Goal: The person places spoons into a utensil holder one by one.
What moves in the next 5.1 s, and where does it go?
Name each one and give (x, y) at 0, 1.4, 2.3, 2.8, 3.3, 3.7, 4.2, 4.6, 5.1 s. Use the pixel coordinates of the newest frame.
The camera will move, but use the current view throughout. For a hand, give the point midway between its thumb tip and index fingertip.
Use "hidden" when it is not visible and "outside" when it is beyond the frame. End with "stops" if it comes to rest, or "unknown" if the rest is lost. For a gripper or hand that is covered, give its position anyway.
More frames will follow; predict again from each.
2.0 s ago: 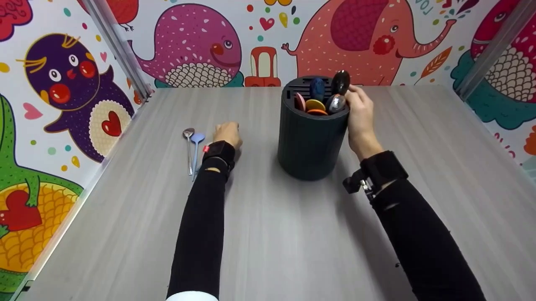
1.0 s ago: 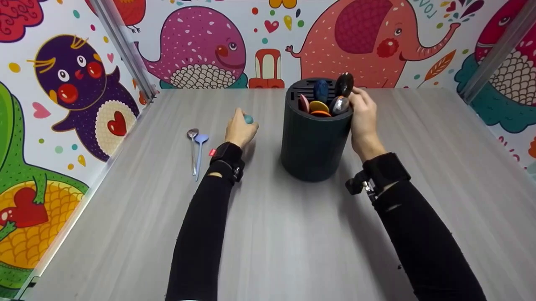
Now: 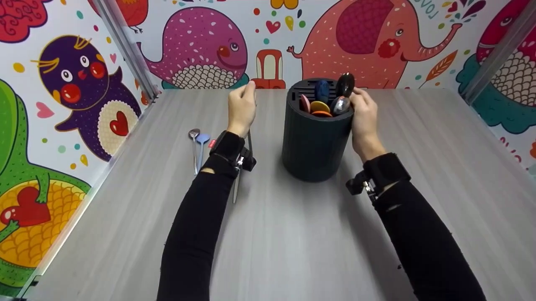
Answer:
dark green spoon: (250, 138) (269, 77) (295, 95) hidden hidden hidden hidden (311, 108) (308, 107)
left hand: (251, 96) (247, 28) (284, 53) (303, 73) (310, 88) (313, 95) (311, 101) (309, 101) (285, 96)

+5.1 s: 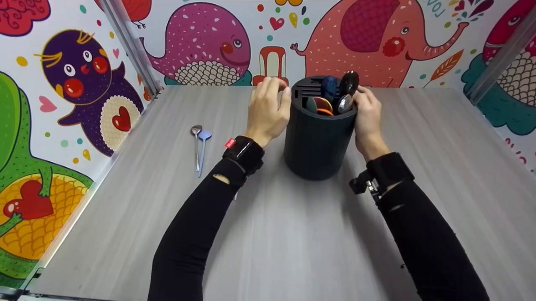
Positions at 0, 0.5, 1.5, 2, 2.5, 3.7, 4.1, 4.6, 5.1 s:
cream spoon: (235, 196) (235, 196) (235, 196) hidden hidden hidden hidden (270, 131) (277, 110)
left hand: (288, 94) (256, 127) (246, 148) (245, 147) (253, 144) (268, 119) (275, 101) (275, 83) (277, 51)

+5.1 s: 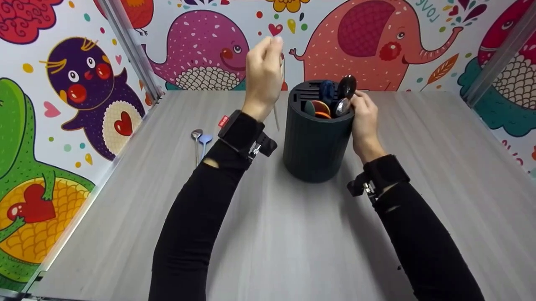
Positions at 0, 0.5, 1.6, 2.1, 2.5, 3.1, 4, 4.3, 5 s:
cream spoon: (275, 112) (291, 87) hidden hidden hidden hidden (305, 105) stops
left hand: (275, 56) (282, 24) (304, 64) (311, 78) (312, 88) (314, 98) (301, 99) (275, 97) (222, 109)

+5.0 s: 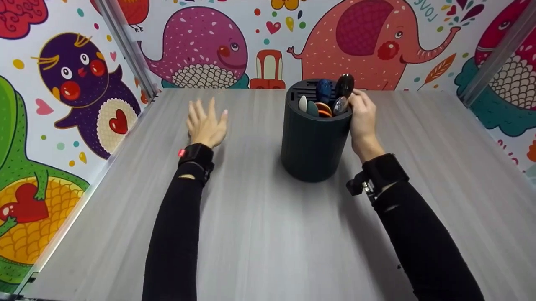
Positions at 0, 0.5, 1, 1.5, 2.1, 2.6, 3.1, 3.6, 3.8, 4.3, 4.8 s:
small metal spoon: hidden hidden (199, 133) (214, 134) hidden hidden (185, 167) (185, 165) (189, 159) (240, 101) (253, 119)
light blue spoon: hidden hidden hidden (222, 137) (225, 145) (228, 153) stops
left hand: (219, 108) (212, 127) (212, 139) (234, 139) (229, 135) (219, 144) (224, 148) (224, 139) (225, 132) (243, 109) (257, 86)

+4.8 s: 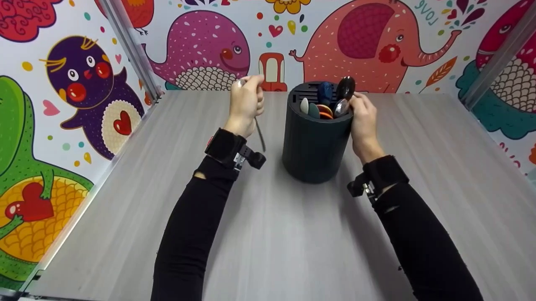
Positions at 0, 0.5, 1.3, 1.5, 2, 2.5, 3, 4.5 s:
small metal spoon: (255, 120) (269, 100) (272, 81) (277, 84) (282, 69) (295, 81) (300, 88) (300, 101)
left hand: (259, 88) (265, 63) (257, 47) (268, 52) (297, 67) (305, 82) (308, 91) (301, 87)

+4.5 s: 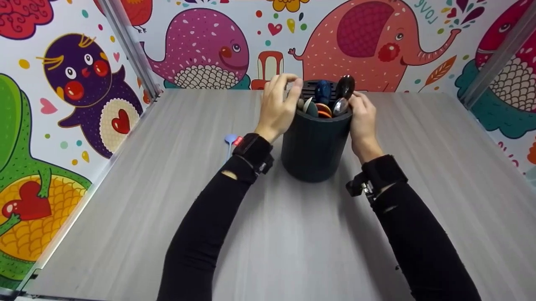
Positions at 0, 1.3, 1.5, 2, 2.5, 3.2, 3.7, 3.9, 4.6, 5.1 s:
light blue spoon: (229, 150) hidden hidden hidden hidden hidden hidden hidden (270, 115) (283, 91)
left hand: (300, 86) (244, 134) (243, 144) (243, 148) (246, 152) (261, 138) (269, 119) (272, 111) (268, 64) (273, 36)

